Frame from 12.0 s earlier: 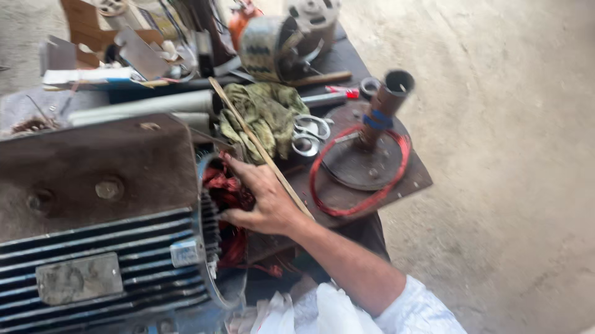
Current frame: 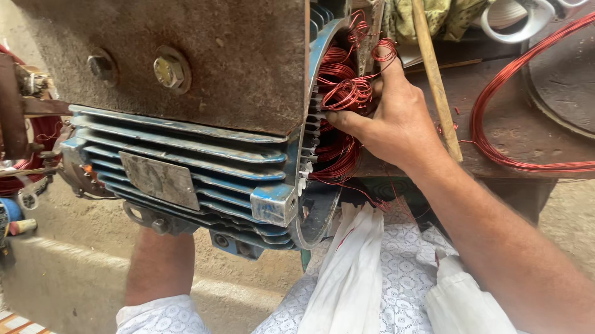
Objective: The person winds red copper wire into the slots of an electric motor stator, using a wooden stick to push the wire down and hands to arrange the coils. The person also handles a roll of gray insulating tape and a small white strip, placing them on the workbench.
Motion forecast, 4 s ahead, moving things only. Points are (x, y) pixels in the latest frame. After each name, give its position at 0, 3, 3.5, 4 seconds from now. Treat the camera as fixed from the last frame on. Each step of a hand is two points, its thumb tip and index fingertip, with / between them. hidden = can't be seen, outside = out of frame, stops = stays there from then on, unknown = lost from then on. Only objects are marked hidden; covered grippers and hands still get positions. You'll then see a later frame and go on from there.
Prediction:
blue finned motor stator housing: (186, 139) (186, 139) (186, 139) (221, 94)
right hand: (334, 120)/(370, 46) (344, 177)/(349, 151) (344, 176)/(344, 145) (422, 28)/outside

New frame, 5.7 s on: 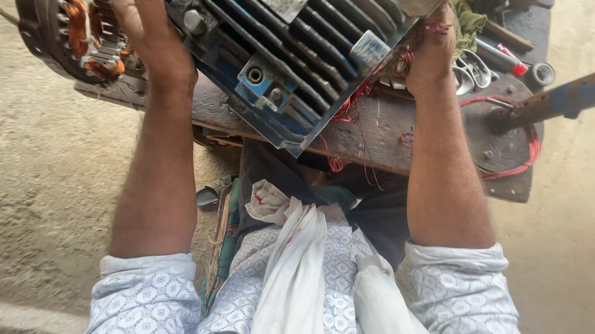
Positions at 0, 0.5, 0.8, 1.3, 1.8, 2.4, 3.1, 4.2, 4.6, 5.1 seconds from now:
blue finned motor stator housing: (293, 42) (300, 63) (300, 63) (311, 84) stops
red copper wire windings: (355, 100) (332, 123) (337, 110) (334, 114) (349, 102) (348, 91) (338, 125) (338, 125) (338, 125) (337, 115)
right hand: outside (444, 83)/(418, 56) (431, 72)/(406, 65) (319, 151)/(328, 147) (288, 141)/(291, 113) (294, 126)/(300, 109) (315, 157)/(322, 150) (330, 148)/(338, 131) (347, 138)/(353, 129) (305, 137)/(314, 134)

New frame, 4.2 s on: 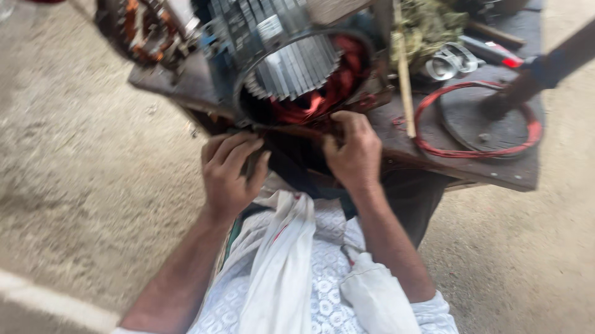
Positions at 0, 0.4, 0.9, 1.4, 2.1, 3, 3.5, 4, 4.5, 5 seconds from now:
left hand: (265, 153)/(257, 142) (286, 164)/(276, 135) (293, 167)/(282, 137) (297, 161)/(282, 128) (268, 135)/(271, 112) (277, 122)/(290, 111) (285, 124)/(285, 106) (281, 122)/(284, 112) (283, 127)/(284, 112) (280, 118)/(285, 104)
right hand: (329, 135)/(334, 118) (344, 125)/(348, 116) (304, 122)/(311, 118) (297, 114)/(312, 116) (300, 118)/(312, 120) (311, 116)/(300, 114) (302, 127)/(304, 107) (297, 122)/(306, 110) (294, 127)/(307, 110) (301, 120)/(303, 109)

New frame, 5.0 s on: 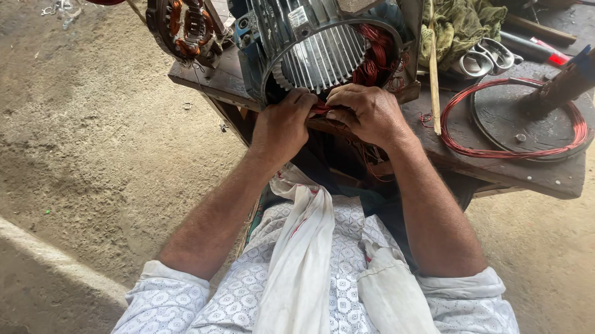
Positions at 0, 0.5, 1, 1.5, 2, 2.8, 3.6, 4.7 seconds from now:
red copper wire windings: (351, 83) (351, 84) (353, 84) (354, 84) (358, 85) (355, 86) (351, 96) (352, 89)
left hand: (307, 113)/(312, 99) (329, 123)/(316, 78) (321, 121)/(316, 88) (326, 118)/(315, 83) (314, 114)/(311, 103) (322, 118)/(317, 111) (286, 152)/(277, 148) (329, 167)/(312, 131)
right hand: (327, 115)/(329, 104) (328, 115)/(331, 101) (327, 117)/(335, 104) (320, 112)/(330, 107) (318, 108)/(332, 110) (336, 114)/(340, 106) (349, 123)/(356, 123) (314, 121)/(310, 115)

